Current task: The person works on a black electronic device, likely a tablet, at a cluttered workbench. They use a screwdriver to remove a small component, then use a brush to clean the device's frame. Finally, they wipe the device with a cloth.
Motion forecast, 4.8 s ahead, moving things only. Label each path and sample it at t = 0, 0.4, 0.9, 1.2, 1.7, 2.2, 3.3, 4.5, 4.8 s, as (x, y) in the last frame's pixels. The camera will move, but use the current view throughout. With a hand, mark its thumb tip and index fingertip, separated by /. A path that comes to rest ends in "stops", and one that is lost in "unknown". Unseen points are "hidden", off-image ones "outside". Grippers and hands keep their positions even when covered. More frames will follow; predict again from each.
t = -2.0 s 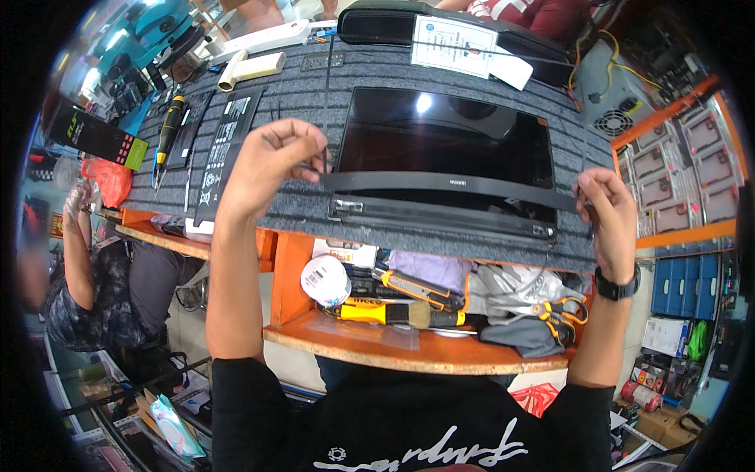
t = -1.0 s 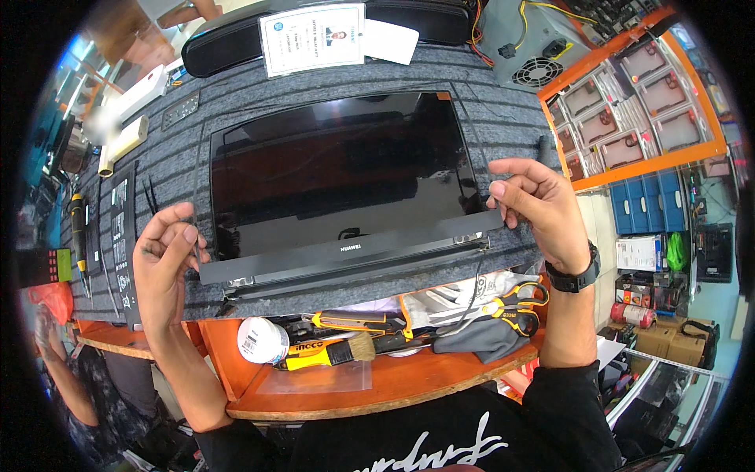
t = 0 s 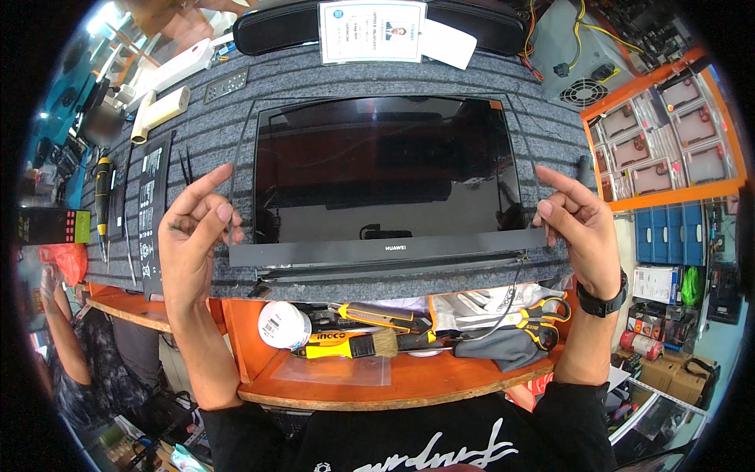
thin black Huawei screen bezel frame: (395, 248) (394, 239) (397, 234) (349, 402) (248, 428) (205, 417) outside outside outside
left hand: (226, 208)/(225, 170) (219, 204)/(215, 165) (199, 218)/(198, 185) (135, 383)/(127, 356) (131, 419)/(135, 415) (128, 400)/(129, 398) unknown
right hand: (543, 205)/(538, 171) (549, 203)/(547, 164) (570, 207)/(576, 161) (526, 341)/(537, 272) (543, 355)/(530, 333) (551, 117)/(529, 104) (458, 444)/(444, 402) unknown

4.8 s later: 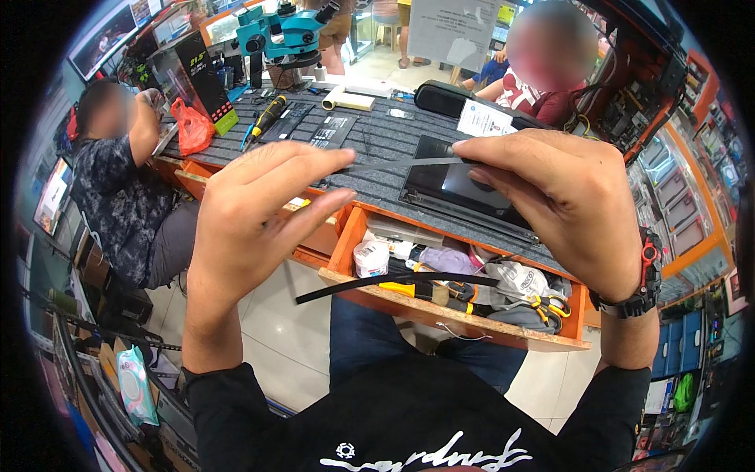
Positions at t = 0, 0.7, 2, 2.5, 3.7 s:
thin black Huawei screen bezel frame: (399, 277) (386, 304) (398, 305) stops
left hand: (343, 195)/(347, 151) (359, 209)/(359, 182) (358, 209)/(364, 187) (340, 204)/(346, 182) (343, 201)/(348, 183)
right hand: (493, 174)/(471, 146) (455, 217)/(446, 172) (435, 209)/(430, 192) (445, 208)/(441, 189) (438, 200)/(428, 183)

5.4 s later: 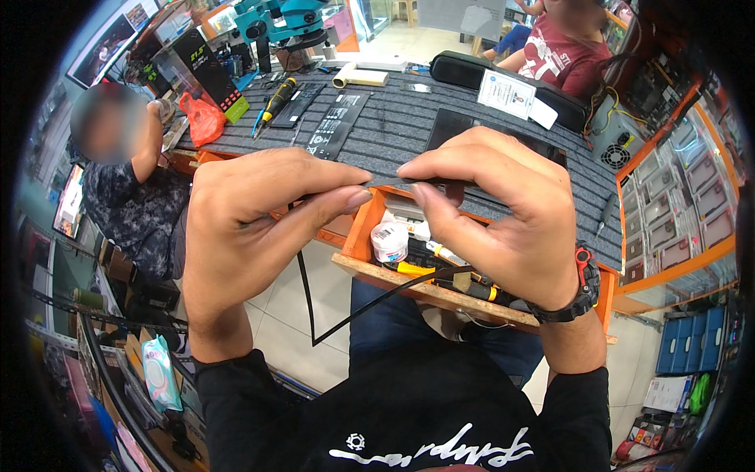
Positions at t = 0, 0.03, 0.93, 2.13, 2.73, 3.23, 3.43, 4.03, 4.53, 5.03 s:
thin black Huawei screen bezel frame: (387, 294) (387, 294) (400, 309) (399, 286) (406, 294) (396, 278) (391, 300) (396, 287) (406, 278) (414, 290)
left hand: (352, 198)/(357, 175) (353, 199)/(358, 176) (329, 192)/(333, 172) (315, 195)/(318, 184) (306, 190)/(315, 165) (299, 190)/(307, 166) (297, 193)/(303, 168) (284, 190)/(288, 172) (271, 186)/(276, 168) (271, 191)/(276, 169)
right hand: (431, 189)/(417, 171) (432, 189)/(417, 171) (451, 188)/(437, 167) (471, 191)/(450, 172) (468, 195)/(456, 177) (473, 192)/(456, 171) (472, 192)/(456, 171) (487, 193)/(473, 174) (498, 190)/(489, 174) (509, 187)/(495, 167)

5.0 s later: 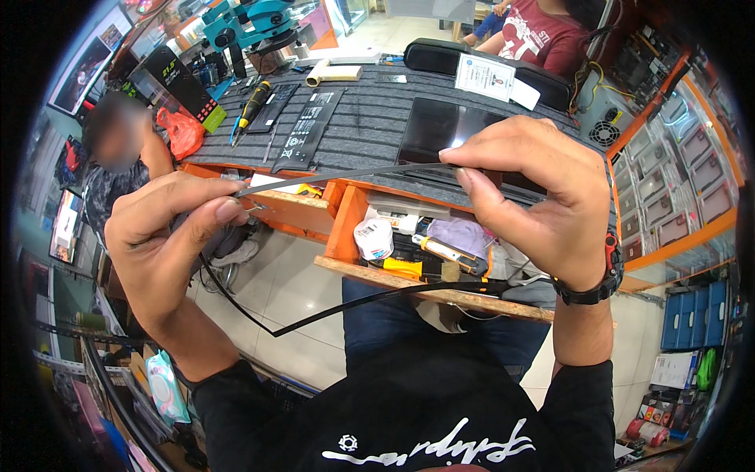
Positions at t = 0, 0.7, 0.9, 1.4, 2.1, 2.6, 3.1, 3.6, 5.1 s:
thin black Huawei screen bezel frame: (377, 297) (394, 313) (403, 303) (423, 316) (339, 282) (356, 282) (372, 295) (366, 287) (282, 298)
lavender cleaning cloth: (457, 236) (457, 236) (457, 236) (457, 236) (457, 236) (457, 236) (457, 236) (457, 236) (578, 302)
left hand: (228, 207)/(231, 185) (196, 204)/(200, 184) (193, 207)/(198, 185) (180, 204)/(184, 187) (174, 218)/(182, 196) (155, 235)/(161, 212) (191, 240)/(196, 224) (193, 250)/(196, 236) (256, 206)/(251, 186)
right hand: (479, 176)/(459, 157) (517, 175)/(503, 153) (523, 175)/(509, 155) (551, 178)/(540, 158) (589, 166)/(567, 166) (582, 204)/(563, 218) (481, 250)/(480, 248) (478, 255)/(468, 248) (617, 242)/(603, 205)

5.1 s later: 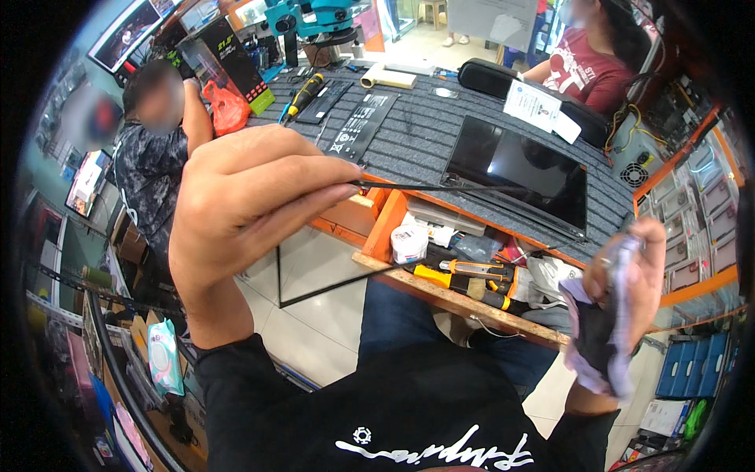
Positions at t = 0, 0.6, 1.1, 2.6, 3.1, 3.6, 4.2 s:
thin black Huawei screen bezel frame: (348, 282) (372, 309) (372, 324) (383, 273) (409, 289) (417, 293) (345, 269)
lavender cleaning cloth: (602, 321) (473, 272) (459, 264) (511, 245) (543, 247) (568, 252) (608, 265)
left hand: (336, 190)/(338, 169) (407, 203)/(417, 185) (396, 201)/(408, 182) (315, 201)/(322, 181) (256, 217)/(257, 182) (206, 212)/(204, 185) (180, 203)/(183, 187)
right hand: (640, 271)/(632, 239) (464, 219)/(448, 150) (451, 213)/(450, 181) (520, 208)/(510, 189) (548, 210)/(542, 190) (578, 214)/(577, 196) (648, 207)/(624, 186)

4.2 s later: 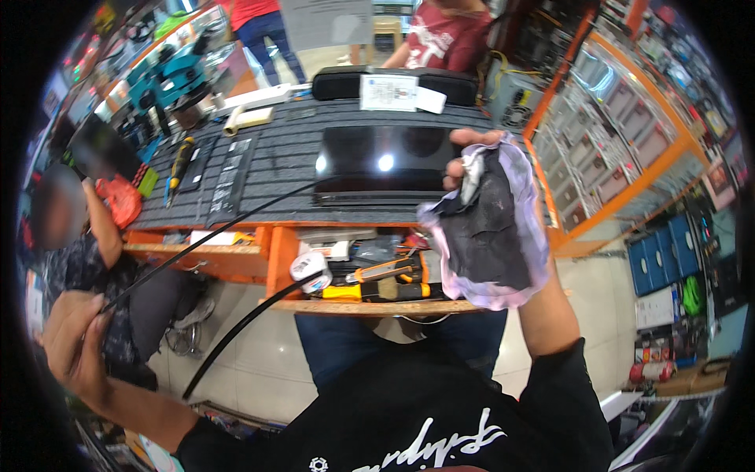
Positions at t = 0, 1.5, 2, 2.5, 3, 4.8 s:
thin black Huawei screen bezel frame: (242, 323) (228, 311) (272, 313) (326, 347) (313, 322) (364, 181)
lavender cleaning cloth: (490, 224) (430, 284) (411, 286) stops
left hand: (98, 315)/(94, 302) (68, 270)/(62, 240) (65, 283)/(58, 259) unknown
right hand: (519, 145)/(481, 136) (420, 260)/(420, 247) (376, 227)/(376, 194) (395, 219)/(389, 193) (403, 214)/(400, 186) (527, 68)/(484, 26)

